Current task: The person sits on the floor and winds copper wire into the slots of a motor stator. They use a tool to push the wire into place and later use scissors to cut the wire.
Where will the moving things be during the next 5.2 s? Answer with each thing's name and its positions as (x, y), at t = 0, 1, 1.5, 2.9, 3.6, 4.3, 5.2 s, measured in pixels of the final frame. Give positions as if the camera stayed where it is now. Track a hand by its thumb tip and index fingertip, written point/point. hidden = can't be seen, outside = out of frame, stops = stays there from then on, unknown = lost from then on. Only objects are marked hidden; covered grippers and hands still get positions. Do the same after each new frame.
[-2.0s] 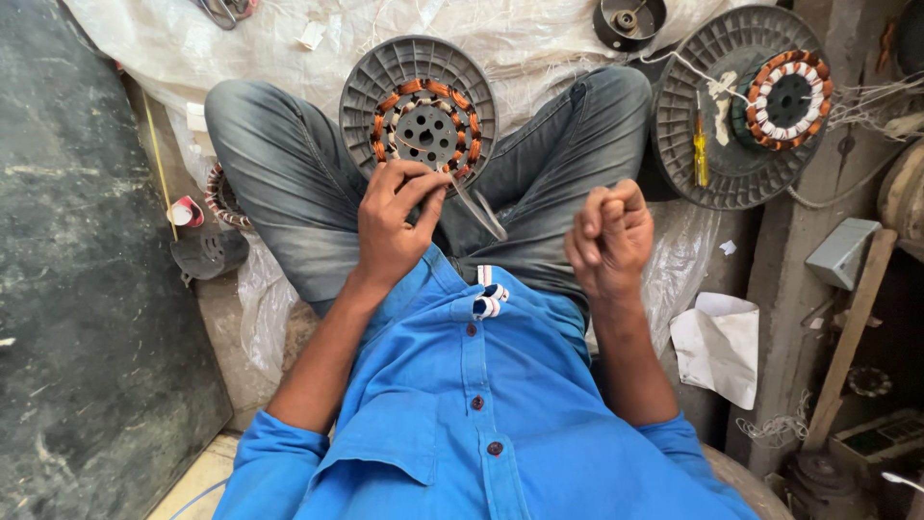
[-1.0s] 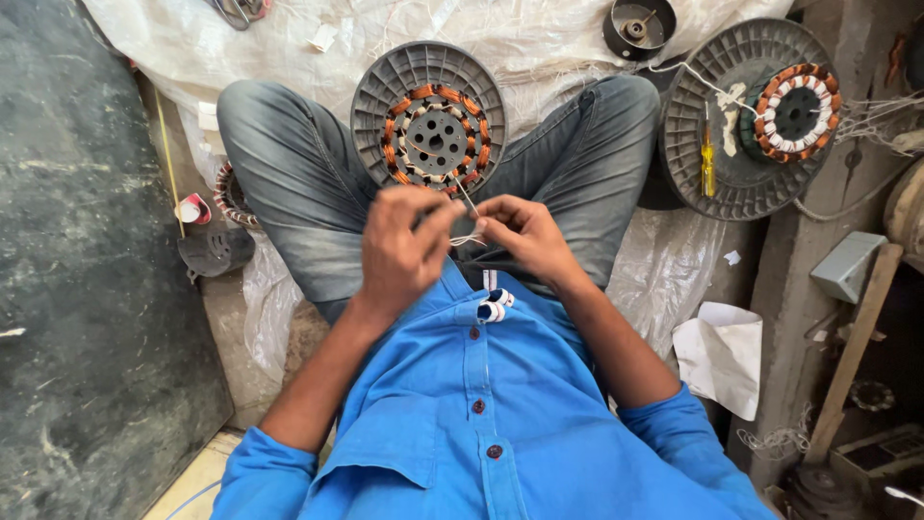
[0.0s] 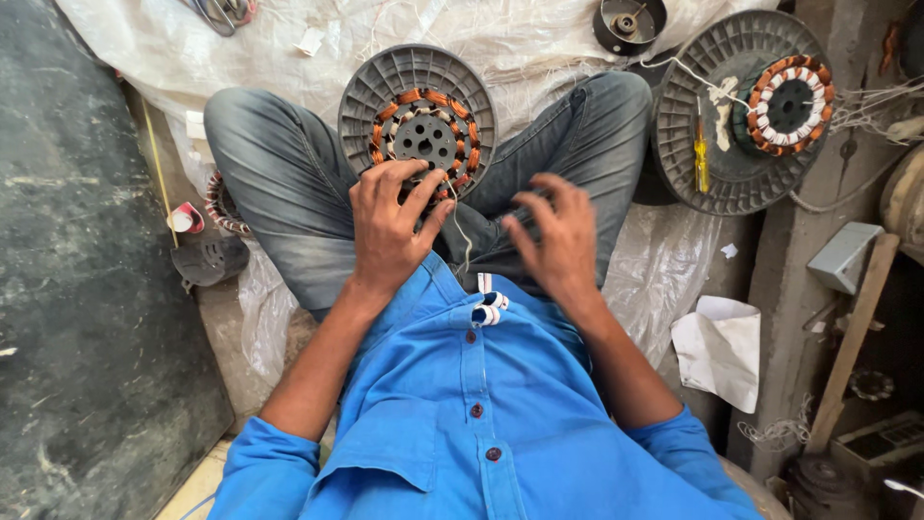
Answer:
white lacing thread: (461, 228) (476, 199) (458, 215) (458, 242) (470, 242) (464, 226) (447, 200)
thin copper wire needle: hidden hidden hidden hidden (525, 205) (480, 204) hidden
left hand: (452, 205)/(440, 172) (432, 204)/(426, 199) (427, 189)/(419, 183) (462, 257)/(467, 242) (481, 262)/(481, 247) (454, 233)/(441, 190) (449, 220)/(455, 223)
right hand: (511, 223)/(523, 200) (499, 216)/(486, 213) (468, 242)/(455, 239) (476, 277)/(467, 268) (560, 171)/(556, 156) (489, 209)/(482, 199) (472, 216)/(474, 209)

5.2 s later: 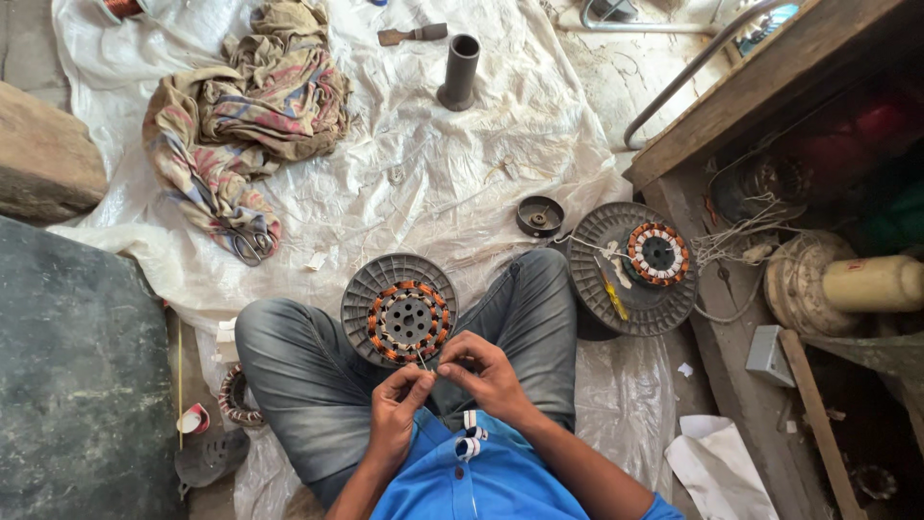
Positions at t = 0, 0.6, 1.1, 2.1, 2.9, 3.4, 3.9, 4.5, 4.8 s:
white lacing thread: (424, 363) (427, 371) (429, 369) (415, 383) (409, 378) (409, 383) (414, 383) (414, 361) (421, 384)
thin copper wire needle: hidden hidden hidden (422, 339) (420, 351) (418, 356) (422, 357) (423, 386) hidden
left hand: (429, 380)/(434, 382) (433, 388)/(437, 386) (437, 381)/(432, 379) (442, 416)/(439, 405) (418, 394)/(415, 382) (422, 368)/(417, 356) (435, 393)/(438, 392) (411, 365)/(406, 348) (398, 362)/(400, 349)
right hand: (444, 370)/(444, 365) (443, 374)/(446, 370) (444, 371)/(452, 368) (423, 338)/(427, 334) (421, 349)/(422, 339) (421, 350)/(423, 341) (438, 373)/(429, 359) (435, 408)/(434, 404) (440, 418)/(435, 420)

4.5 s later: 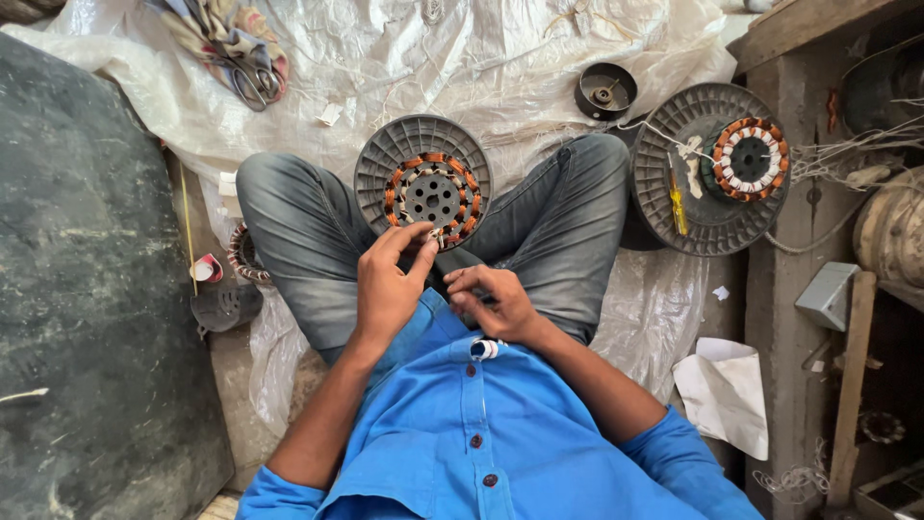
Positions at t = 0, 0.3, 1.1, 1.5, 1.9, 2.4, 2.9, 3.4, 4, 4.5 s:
white lacing thread: (437, 240) (444, 267) (439, 289) (439, 284) (441, 285) (442, 285) (440, 286) (449, 276) (452, 289) (464, 290)
left hand: (434, 245)/(430, 225) (419, 240)/(422, 225) (438, 247)/(437, 232) (437, 244)/(432, 222) (440, 247)/(442, 232) (436, 246)/(440, 224) (434, 247)/(432, 223) (441, 256)/(439, 227) (446, 259)/(446, 233) (459, 285)/(470, 266)
right hand: (457, 294)/(456, 290) (461, 305)/(455, 304) (455, 332)/(449, 332) (457, 342)/(451, 340) (457, 340)/(452, 337) (462, 351)/(458, 350) (460, 353)/(455, 352) (474, 349)/(466, 350) (496, 352)/(491, 356) (524, 345)/(516, 348)

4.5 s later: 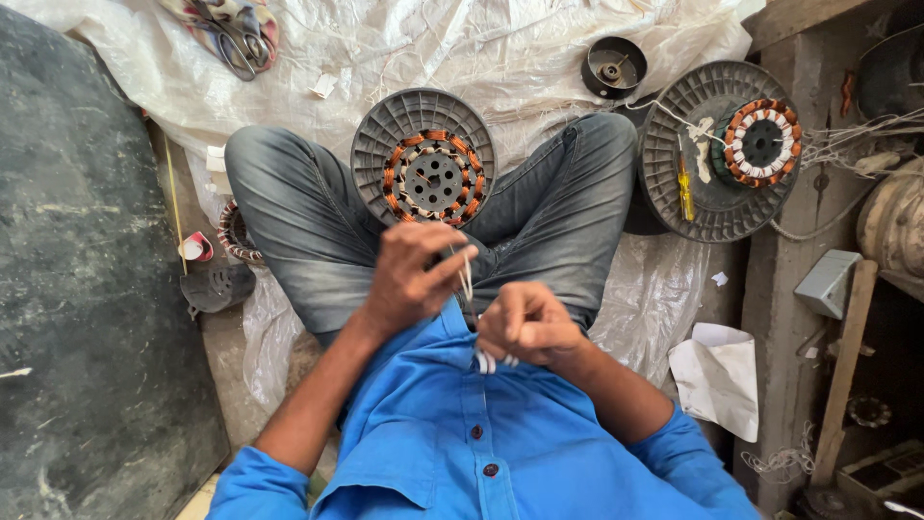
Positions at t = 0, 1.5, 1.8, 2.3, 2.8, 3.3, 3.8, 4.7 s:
white lacing thread: (465, 274) (441, 237) (441, 237) (439, 236) (437, 236) (438, 233) (429, 224) (435, 244)
thin copper wire needle: hidden (446, 201) (445, 203) (448, 202) (448, 207) (439, 201) (436, 208) (447, 223)
left hand: (459, 269)/(471, 250) (445, 253)/(448, 247) (443, 254)/(447, 248) (443, 254)/(447, 249) (441, 253)/(445, 248) (437, 249)/(432, 240) (431, 236)/(427, 227) (456, 255)/(460, 255)
right hand: (528, 333)/(518, 335) (456, 198)/(459, 194) (454, 200)/(458, 196) (452, 199)/(459, 196) (455, 205)/(464, 202) (442, 191)/(445, 182) (439, 200)/(442, 190) (462, 230)/(456, 214)

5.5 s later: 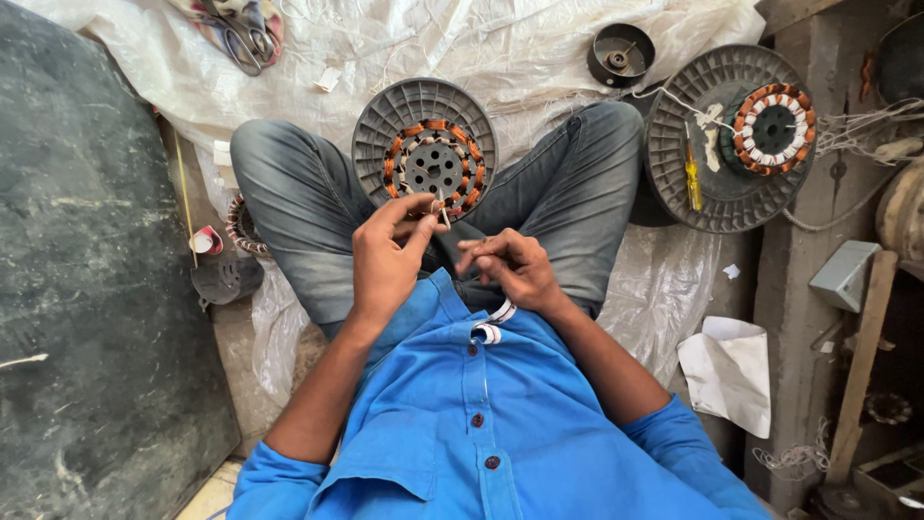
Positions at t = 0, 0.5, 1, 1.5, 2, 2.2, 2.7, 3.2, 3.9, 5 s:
white lacing thread: (443, 214) (458, 252) (455, 251) (454, 252) (462, 257) (462, 258) (479, 261) (469, 225) (443, 232) (440, 232)
thin copper wire needle: (459, 238) hidden hidden hidden (479, 302) (481, 305) (503, 244) (468, 243) (456, 199) (455, 199)
left hand: (431, 218)/(432, 198) (429, 207)/(428, 190) (441, 212)/(439, 201) (426, 208)/(430, 199) (443, 225)/(438, 199) (438, 224)/(439, 198) (497, 279)/(501, 241) (462, 247)/(456, 240) (472, 264)/(465, 260) (468, 267)/(457, 259)
right hand: (480, 260)/(477, 256) (486, 268)/(481, 266) (468, 299)/(467, 300) (475, 294)/(469, 295) (508, 300)/(498, 298) (518, 311)/(508, 306) (516, 238)/(515, 222) (479, 255)/(476, 239) (469, 201)/(470, 193) (460, 199)/(464, 194)

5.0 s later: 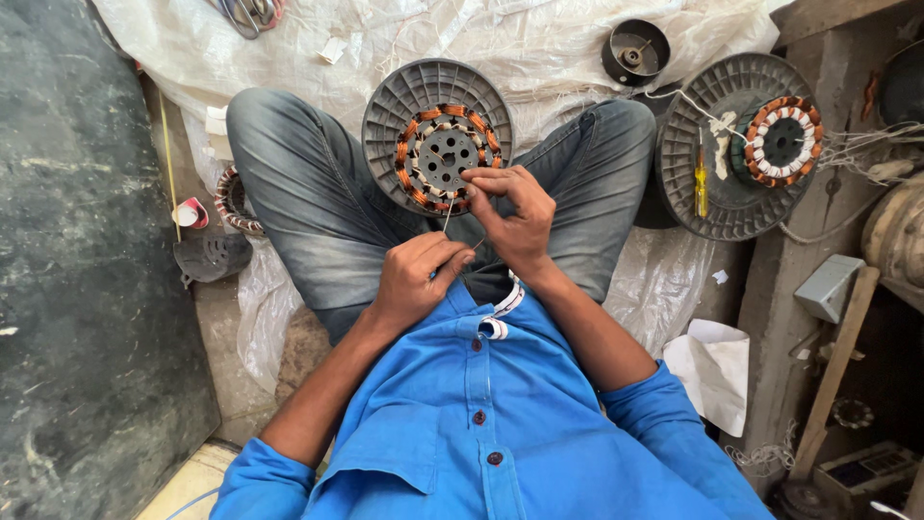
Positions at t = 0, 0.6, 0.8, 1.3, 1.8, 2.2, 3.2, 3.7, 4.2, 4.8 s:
white lacing thread: (448, 221) (447, 223) (445, 223) (434, 224) (441, 243) (444, 230) (446, 226) (441, 230) (445, 225) (460, 200)
thin copper wire needle: (466, 188) (468, 195) (470, 191) (468, 209) (467, 229) (465, 206) (456, 188) (452, 194) (454, 210) (482, 233)
left hand: (474, 259)/(463, 250) (472, 256)/(458, 249) (471, 256)/(458, 249) (454, 234)/(441, 209) (451, 228)/(440, 222) (455, 234)/(450, 230) (461, 243)/(457, 231) (455, 222)/(448, 204) (469, 239)/(475, 240) (447, 207)/(444, 191)
right hand: (470, 188)/(476, 184) (477, 192)/(482, 190) (479, 186)/(482, 184) (483, 213)/(486, 210) (479, 234)/(482, 233) (480, 212)/(485, 209) (461, 179)/(466, 175) (460, 188)/(458, 176) (471, 234)/(463, 217) (501, 242)/(505, 238)

